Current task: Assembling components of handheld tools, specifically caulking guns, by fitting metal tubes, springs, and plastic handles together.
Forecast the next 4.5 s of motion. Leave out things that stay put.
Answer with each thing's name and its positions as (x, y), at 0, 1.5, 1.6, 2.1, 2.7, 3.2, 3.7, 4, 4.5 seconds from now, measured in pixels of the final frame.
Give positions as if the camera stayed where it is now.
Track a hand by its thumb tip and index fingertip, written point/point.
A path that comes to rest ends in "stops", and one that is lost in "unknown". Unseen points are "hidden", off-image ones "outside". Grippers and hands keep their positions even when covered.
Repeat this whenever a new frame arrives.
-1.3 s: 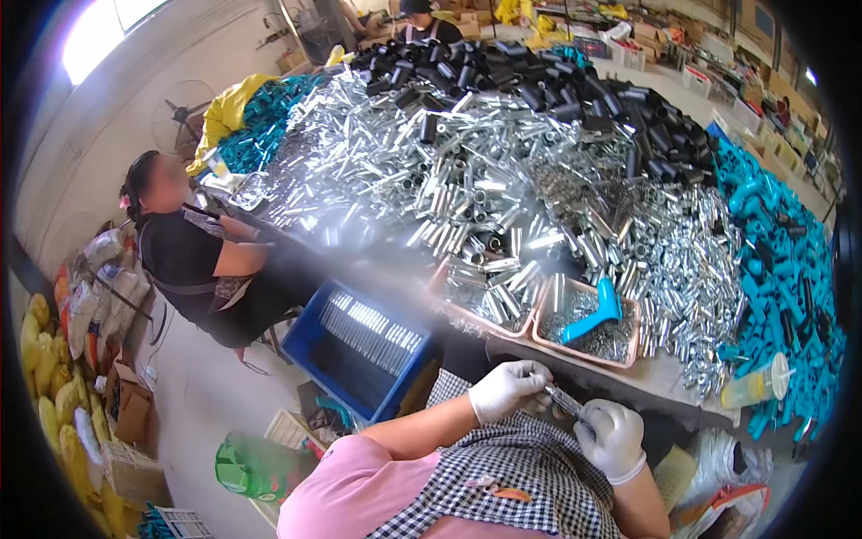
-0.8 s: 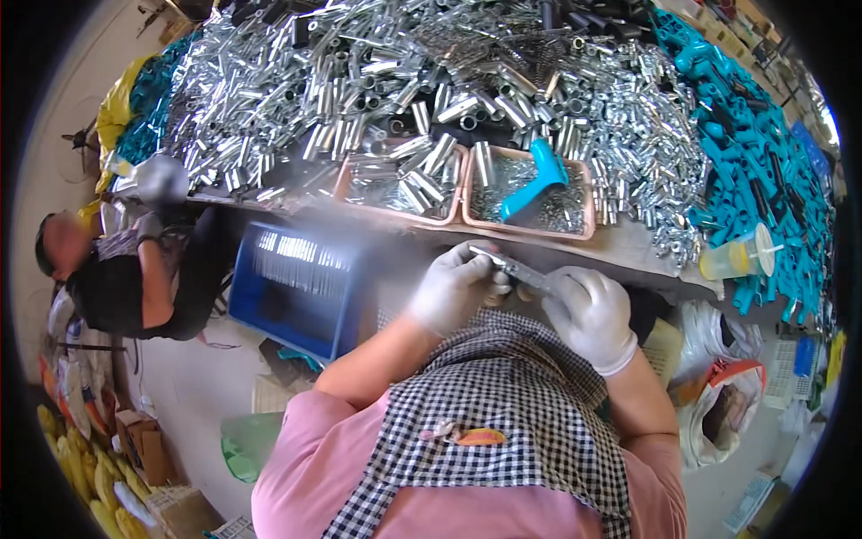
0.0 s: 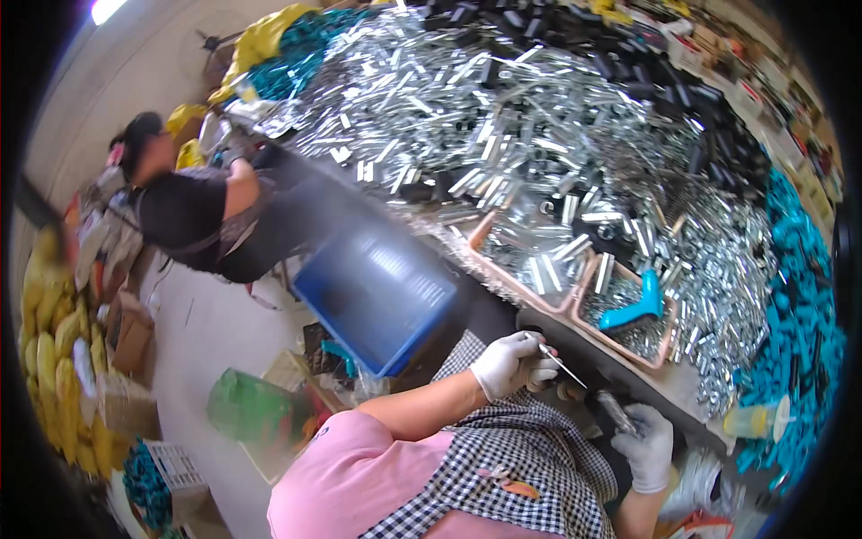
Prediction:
steel barrel tube: (616, 412) (599, 377) (599, 377) (595, 379) (596, 393) stops
thin steel plunger pin: (559, 362) (564, 369) (564, 369) (555, 367) (568, 395) (569, 410) stops
left hand: (533, 339)/(540, 339) (420, 217)/(417, 216) (420, 221)/(415, 217) (435, 238)/(442, 235) (565, 386)/(557, 378) (564, 403)/(559, 398) (562, 396)/(555, 392) stops
right hand: (614, 439)/(624, 413) (579, 407)/(586, 384) (579, 408)/(586, 384) (573, 405)/(577, 385) (572, 422)/(579, 401) (576, 435)/(579, 407) stops

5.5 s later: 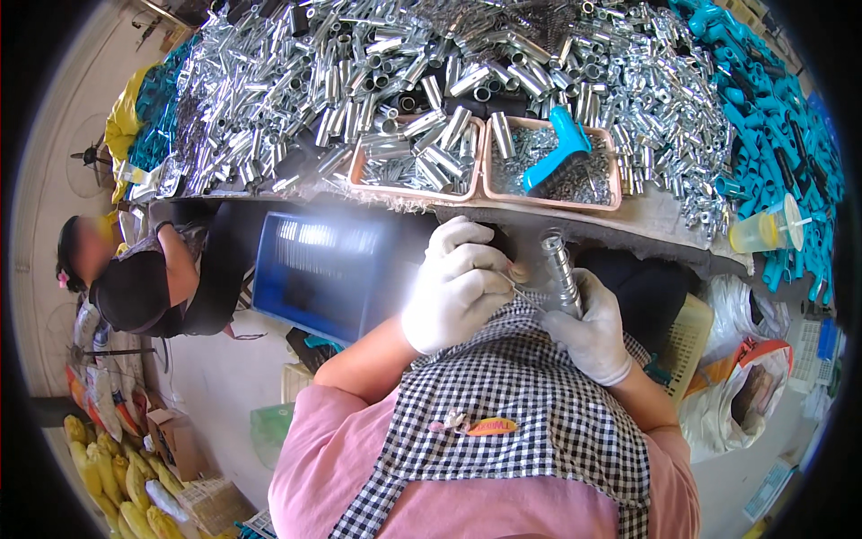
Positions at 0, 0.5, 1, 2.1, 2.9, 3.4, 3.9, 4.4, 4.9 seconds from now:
steel barrel tube: (562, 275) (575, 279) (581, 274) (574, 277) (552, 295) (564, 293) (553, 296) (543, 292) (556, 284)
thin steel plunger pin: (517, 290) (521, 278) (530, 273) (529, 272) (488, 251) (510, 265) (511, 271) hidden hidden
left hand: (510, 297)/(503, 289) (521, 285)/(521, 266) (535, 288)/(528, 268) (532, 274)/(529, 259) (484, 242)/(484, 237) (485, 241)/(499, 248) (506, 263)/(517, 268) (503, 259)/(518, 266) (513, 243)/(526, 212)
right hand: (544, 318)/(548, 291) (559, 314)/(568, 291) (566, 308)/(573, 287) (567, 306)/(570, 285) (556, 314)/(568, 297) (568, 312)/(579, 298) (563, 320)/(573, 305) (552, 321)/(562, 289) (557, 310)/(567, 287)

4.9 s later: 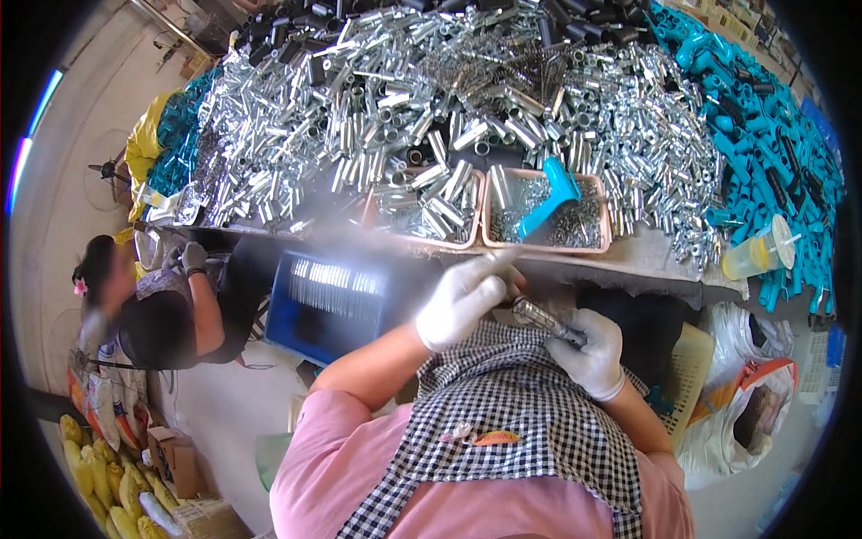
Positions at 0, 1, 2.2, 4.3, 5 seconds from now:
steel barrel tube: (547, 321) (567, 307) (653, 290) (599, 301) (568, 319)
teal plastic sleeve housing: hidden hidden hidden (479, 108) (492, 287)
left hand: (501, 285)/(516, 256) (432, 159)/(415, 154) (723, 173)/(738, 174) (504, 119)/(484, 118) (460, 304)/(467, 273)
right hand: (548, 344)/(557, 323) (563, 334)/(569, 316) (650, 311)/(657, 298) (598, 327)/(603, 314) (574, 341)/(580, 322)

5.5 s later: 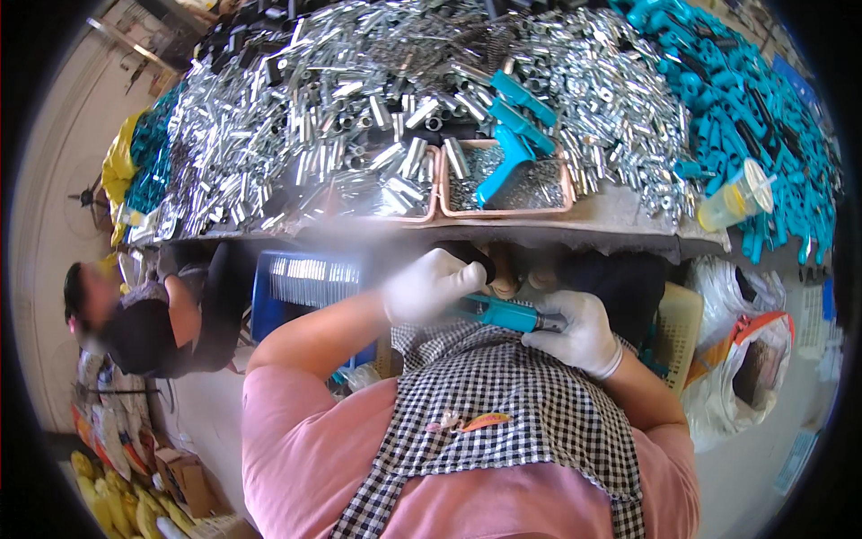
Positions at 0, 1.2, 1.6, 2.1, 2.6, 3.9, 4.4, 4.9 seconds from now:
teal plastic sleeve housing: (498, 313) (529, 281) (522, 264) (526, 285) (533, 313) (514, 316) (517, 294) (508, 289)
left hand: (487, 279)/(477, 303) (494, 165)/(495, 160) (468, 176)/(471, 168) (507, 286)/(501, 274) (502, 316)/(495, 308) (494, 331)/(480, 305) (496, 299)/(509, 257) (468, 201)/(467, 194)
right hand: (526, 343)/(536, 313) (538, 306)/(549, 300) (531, 289)/(543, 276) (515, 303)/(529, 278) (516, 326)/(527, 301) (504, 336)/(514, 305) (529, 324)/(530, 283) (530, 327)/(538, 287)

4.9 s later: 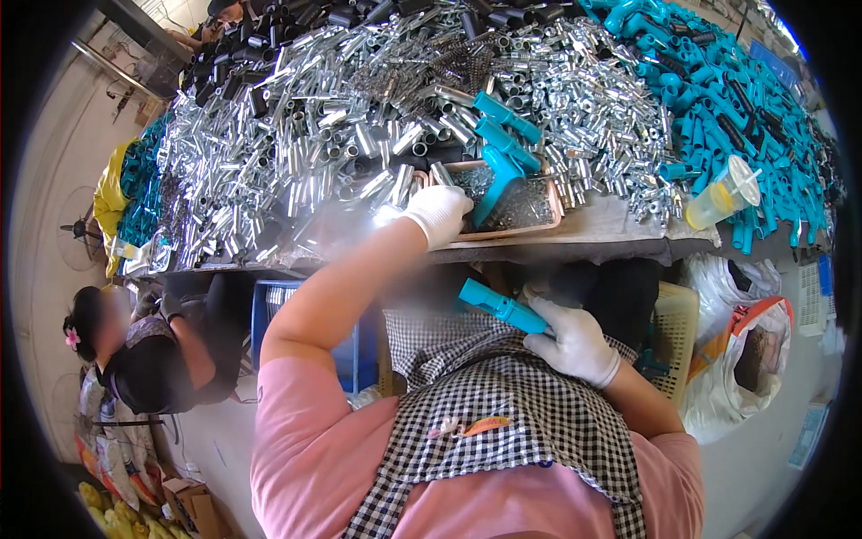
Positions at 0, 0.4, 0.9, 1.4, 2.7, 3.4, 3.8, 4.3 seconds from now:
teal plastic sleeve housing: (504, 307) (518, 291) (526, 300) (521, 323) (524, 282) (525, 320) (521, 326) (535, 270)
left hand: (458, 223)/(456, 216) (461, 208)/(455, 209) (503, 292)/(508, 282) (481, 326)/(499, 303) (471, 246)/(473, 242) (505, 328)/(511, 296) (497, 339)/(499, 319) (391, 184)/(380, 151)
right hand: (528, 343)/(533, 303) (538, 326)/(544, 293) (532, 321)/(539, 290) (532, 346)/(524, 302) (538, 314)/(524, 275) (534, 344)/(520, 303) (538, 350)/(531, 308) (546, 303)/(531, 264)

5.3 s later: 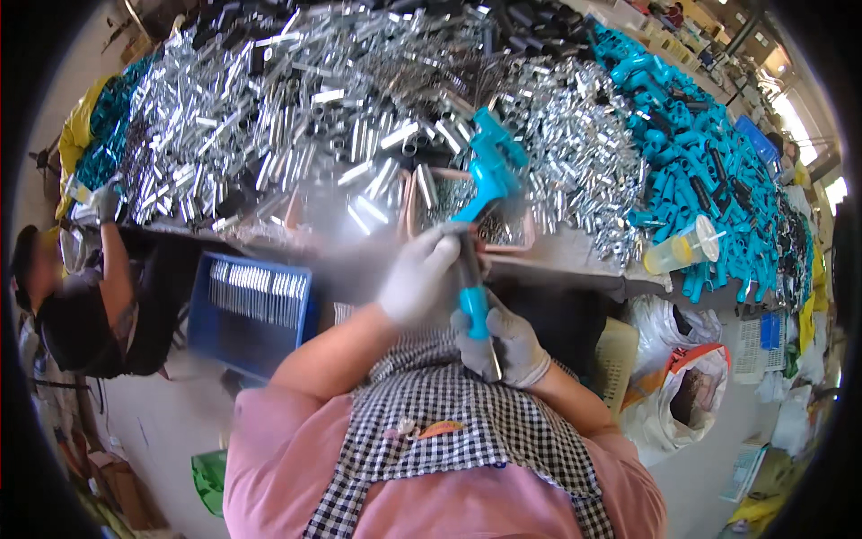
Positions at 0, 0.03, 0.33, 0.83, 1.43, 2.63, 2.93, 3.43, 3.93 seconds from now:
teal plastic sleeve housing: (471, 290) (472, 289) (465, 300) (458, 307) (440, 274) (441, 298) (434, 295) (442, 303) (451, 310)
teal pistol-grip handle: (482, 195) (482, 195) (482, 195) (482, 195) (482, 195) (465, 192) (449, 185) (533, 262) (561, 306)
black grip sleeve: (467, 261) (468, 261) (465, 269) (462, 289) (438, 277) (439, 300) (431, 296) (441, 303) (451, 310)
coil spring: hidden hidden hidden hidden hidden (476, 277) (465, 272) (463, 281) (490, 307)
left hand: (453, 235)/(473, 227) (455, 235)/(473, 228) (456, 242)/(474, 235) (462, 286)/(483, 287) (456, 305)/(452, 280) (445, 316)/(433, 299) (441, 311)/(430, 295) (422, 306)/(416, 290) (423, 322)/(429, 300)
right hand: (502, 312)/(464, 293) (501, 311)/(464, 294) (473, 319)/(444, 325) (513, 132)/(519, 117) (529, 123)/(523, 123) (457, 190)/(492, 148) (442, 184)/(480, 143) (532, 255)/(522, 232) (553, 321)/(546, 288)

